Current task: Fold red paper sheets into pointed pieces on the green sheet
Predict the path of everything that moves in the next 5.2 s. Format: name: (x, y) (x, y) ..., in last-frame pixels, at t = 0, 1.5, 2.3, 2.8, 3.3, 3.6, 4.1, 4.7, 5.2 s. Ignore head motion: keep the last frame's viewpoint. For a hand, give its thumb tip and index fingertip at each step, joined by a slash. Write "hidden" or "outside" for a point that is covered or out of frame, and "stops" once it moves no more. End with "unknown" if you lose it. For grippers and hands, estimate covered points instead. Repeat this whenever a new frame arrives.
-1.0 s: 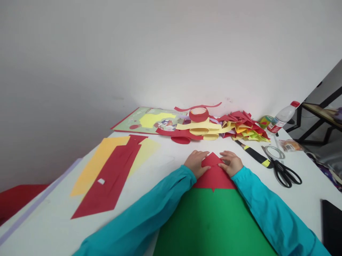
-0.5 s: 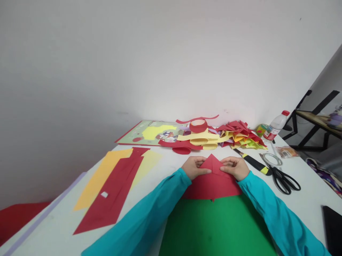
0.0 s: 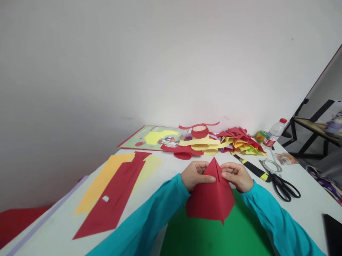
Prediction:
folded red paper sheet: (213, 193) (219, 203) (214, 193) (220, 181) (220, 182) (219, 185) (225, 185) (223, 185) (221, 189)
left hand: (216, 182)/(216, 171) (227, 187)/(225, 179) (219, 168)/(219, 181) (217, 173)/(217, 170) (217, 173)/(215, 171) (216, 170)/(214, 172) (225, 183)/(219, 186) (225, 182)/(217, 189) (223, 180)/(215, 189)
right hand: (222, 175)/(219, 169) (223, 173)/(218, 174) (217, 179)/(212, 170) (218, 177)/(215, 172) (219, 177)/(215, 179) (219, 175)/(215, 181) (227, 163)/(223, 168) (223, 168)/(223, 174) (219, 172)/(221, 177)

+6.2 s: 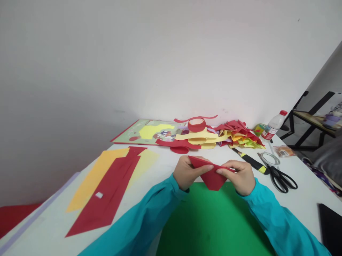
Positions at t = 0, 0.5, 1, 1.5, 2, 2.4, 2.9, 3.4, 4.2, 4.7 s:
folded red paper sheet: (213, 174) (212, 170) (213, 169) (214, 170) (211, 160) (212, 156) (213, 155) (212, 153) (210, 152) (214, 155)
left hand: (216, 167)/(214, 168) (209, 160)/(206, 160) (209, 157)/(205, 155) (210, 157)/(206, 155) (204, 150)/(202, 150) (210, 157)/(208, 158) (203, 150)/(201, 154) (199, 146)/(197, 152) (194, 141)/(195, 140) (199, 148)/(201, 144)
right hand: (217, 170)/(218, 172) (221, 164)/(222, 165) (223, 161)/(224, 164) (228, 156)/(225, 165) (212, 177)/(214, 177) (213, 173)/(215, 174) (215, 171)/(220, 174) (214, 171)/(220, 176) (219, 167)/(221, 173) (231, 154)/(236, 142)

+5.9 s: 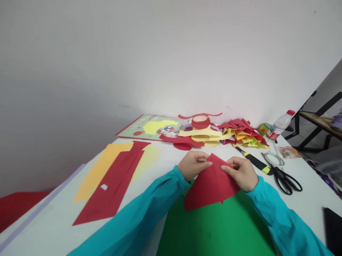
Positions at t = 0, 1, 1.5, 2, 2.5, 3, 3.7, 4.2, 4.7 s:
left hand: (217, 164)/(215, 162) (205, 177)/(216, 167) (203, 177)/(214, 170) (202, 176)/(213, 172) (204, 176)/(214, 166) (203, 178)/(215, 163) (202, 181)/(212, 166) (210, 169)/(217, 162) (212, 172)/(220, 163)
right hand: (220, 166)/(225, 170) (220, 168)/(220, 163) (224, 174)/(218, 173) (221, 175)/(218, 170) (217, 179)/(218, 168) (217, 169)/(218, 166) (219, 166)/(218, 173) (219, 168)/(220, 173) (219, 175)/(219, 170)

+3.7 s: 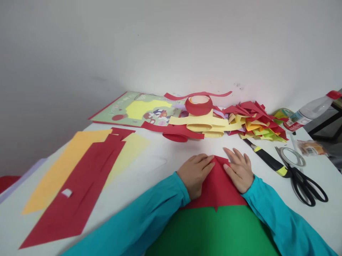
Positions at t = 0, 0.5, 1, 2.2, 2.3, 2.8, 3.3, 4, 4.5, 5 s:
folded red paper sheet: (216, 186) (219, 189) (220, 190) (222, 192) (222, 191) (221, 191) (219, 189) stops
left hand: (201, 182)/(215, 164) (212, 170)/(220, 160) (214, 172)/(225, 161) (210, 173)/(225, 166) (210, 173)/(225, 165) (210, 173)/(224, 165) (212, 171)/(221, 161) (212, 171)/(220, 162) (210, 176)/(224, 170) (208, 179)/(225, 173)
right hand: (224, 165)/(221, 171) (223, 167)/(224, 172) (223, 177)/(224, 168) (231, 171)/(223, 162) (231, 171)/(223, 162) (231, 174)/(222, 167) (224, 175)/(224, 169) (224, 175)/(224, 170) (224, 177)/(223, 167) (224, 177)/(223, 166)

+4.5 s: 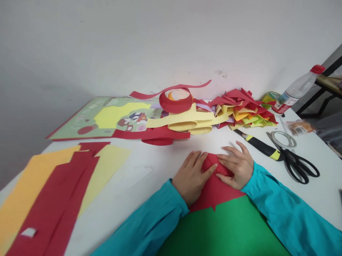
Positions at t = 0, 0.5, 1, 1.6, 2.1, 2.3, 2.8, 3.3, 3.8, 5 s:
left hand: (204, 175)/(217, 166) (203, 178)/(219, 169) (206, 179)/(220, 171) (208, 178)/(222, 169) (207, 177)/(221, 171) (209, 179)/(221, 170) (207, 177)/(213, 160) (206, 173)/(210, 159) (205, 176)/(211, 162) (205, 173)/(208, 154)
right hand: (217, 173)/(216, 163) (217, 174)/(216, 162) (214, 180)/(211, 157) (217, 175)/(216, 159) (224, 162)/(214, 159) (222, 162)/(213, 161) (214, 167)/(211, 161) (211, 171)/(209, 161) (211, 174)/(209, 169) (213, 174)/(211, 172)

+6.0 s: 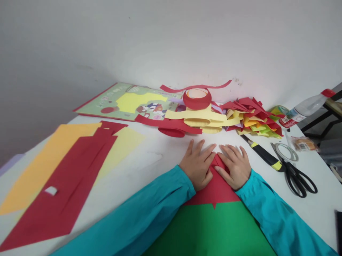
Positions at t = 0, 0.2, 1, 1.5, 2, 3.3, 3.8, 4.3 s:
folded red paper sheet: (215, 186) (215, 187) (216, 185) (216, 184) (216, 184) (216, 183) (209, 182) (209, 178)
left hand: (211, 170)/(216, 153) (211, 170)/(217, 154) (209, 170)/(216, 153) (209, 170)/(215, 152) (210, 169)/(214, 152) (206, 170)/(213, 152) (205, 167)/(211, 155) (205, 164)/(205, 155)
right hand: (216, 166)/(217, 154) (214, 167)/(215, 155) (221, 165)/(223, 162) (225, 168)/(218, 169) (228, 176)/(220, 174) (235, 176)/(226, 166) (223, 166)/(215, 159) (218, 160)/(211, 157)

